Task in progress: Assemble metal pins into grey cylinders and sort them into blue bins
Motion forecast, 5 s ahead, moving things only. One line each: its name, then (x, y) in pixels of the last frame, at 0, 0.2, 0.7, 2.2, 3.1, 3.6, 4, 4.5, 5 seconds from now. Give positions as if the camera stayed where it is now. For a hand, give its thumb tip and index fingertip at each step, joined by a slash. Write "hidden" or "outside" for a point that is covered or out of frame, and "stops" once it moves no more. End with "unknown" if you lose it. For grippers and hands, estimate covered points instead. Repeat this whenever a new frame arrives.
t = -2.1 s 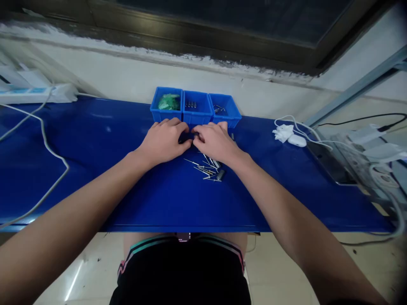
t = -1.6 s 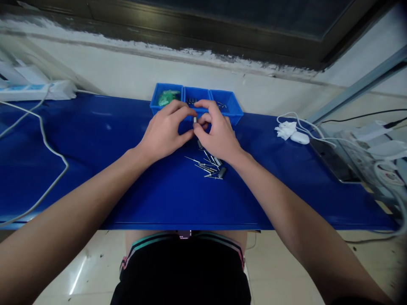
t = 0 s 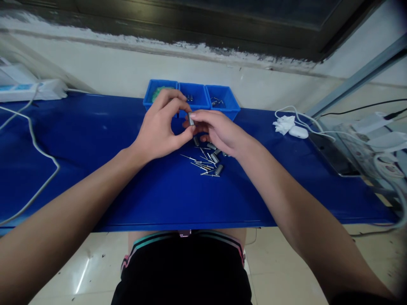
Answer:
grey cylinder: (191, 119) (191, 120) (191, 120) (189, 121) (187, 123) (186, 122) (187, 129) stops
left hand: (199, 128)/(192, 111) (200, 128)/(190, 115) (200, 129)/(188, 114) (196, 129)/(187, 116) (188, 131)/(186, 119) (193, 133)/(184, 121) (190, 134)/(182, 121) (190, 133)/(181, 122) (190, 135)/(184, 124)
right hand: (186, 115)/(186, 122) (188, 120)/(191, 122) (191, 122)/(189, 108) (188, 116)/(184, 95) (186, 115)/(179, 103) (181, 122)/(178, 107) (180, 123)/(177, 104) (183, 118)/(179, 103) (182, 123)/(178, 103)

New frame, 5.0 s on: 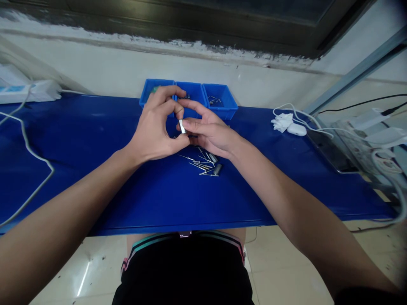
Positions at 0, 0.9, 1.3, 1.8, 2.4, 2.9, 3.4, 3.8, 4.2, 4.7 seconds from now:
grey cylinder: (182, 126) (189, 114) (196, 98) (196, 101) (194, 89) (193, 93) hidden hidden hidden hidden
left hand: (187, 134)/(180, 124) (189, 113)/(171, 106) (189, 108)/(176, 116) (181, 102)/(182, 103) (176, 109)/(175, 114) (181, 113)/(182, 116) (183, 117)/(184, 120) (181, 121)/(183, 119) (173, 121)/(183, 111) (180, 126)/(188, 115)
right hand: (178, 122)/(175, 102) (184, 105)/(187, 101) (192, 101)/(196, 94) (191, 100)/(193, 96) (198, 94)/(192, 92) (198, 96)/(197, 98) (195, 95)/(196, 97) (196, 86)/(196, 90) (190, 128)/(192, 128) (187, 123)/(184, 119)

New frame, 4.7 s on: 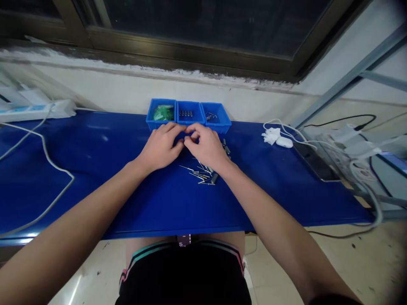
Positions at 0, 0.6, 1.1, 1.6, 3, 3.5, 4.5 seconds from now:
left hand: (181, 140)/(188, 130) (188, 139)/(189, 126) (186, 136)/(185, 128) (186, 135)/(185, 127) (195, 149)/(190, 136) (195, 151)/(190, 139) (196, 151)/(191, 139)
right hand: (187, 137)/(185, 134) (185, 130)/(188, 121) (182, 131)/(184, 139) (181, 130)/(186, 134) (197, 112)/(194, 115) (197, 113)/(195, 112) (197, 110)/(195, 112)

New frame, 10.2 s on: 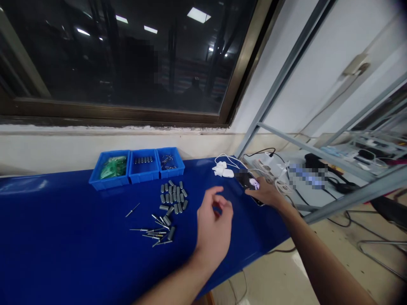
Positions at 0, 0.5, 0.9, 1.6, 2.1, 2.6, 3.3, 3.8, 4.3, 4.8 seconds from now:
black smartphone: (252, 186) (260, 184) (263, 192) (261, 191) (260, 191) (261, 191) (258, 192) (259, 191) (257, 189) (252, 190)
left hand: (225, 201)/(222, 193) (243, 174)/(260, 179) (247, 176)/(266, 180) (249, 178)/(262, 181) (253, 186)/(254, 179) (252, 186)/(254, 179) (250, 183)/(252, 180) (248, 183)/(251, 181) (249, 185)/(254, 185) (246, 208)/(245, 203)
right hand: (245, 190)/(252, 182) (254, 190)/(263, 178) (257, 207)/(269, 185) (263, 195)/(264, 187) (259, 196)/(262, 186) (263, 193)/(262, 187) (263, 196)/(261, 187) (263, 199)/(264, 187) (251, 207)/(271, 181) (246, 199)/(254, 178)

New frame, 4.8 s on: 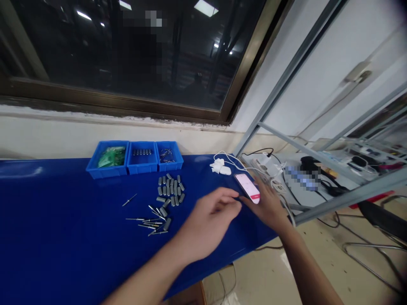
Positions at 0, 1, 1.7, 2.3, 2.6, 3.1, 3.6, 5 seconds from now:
thin metal pin: (129, 200) hidden hidden hidden hidden hidden hidden (172, 161)
left hand: (242, 202)/(241, 198) (128, 198)/(131, 190) (141, 189)/(143, 181) (134, 217)/(144, 210) (132, 221)/(142, 216) (129, 216)/(137, 210) (143, 189)/(137, 199) (141, 182)/(137, 182)
right hand: (242, 196)/(250, 176) (134, 196)/(136, 199) (167, 154)/(171, 162) (161, 185)/(161, 185) (153, 210)/(157, 208) (148, 215)/(153, 212) (142, 196)/(142, 195) (169, 154)/(169, 154)

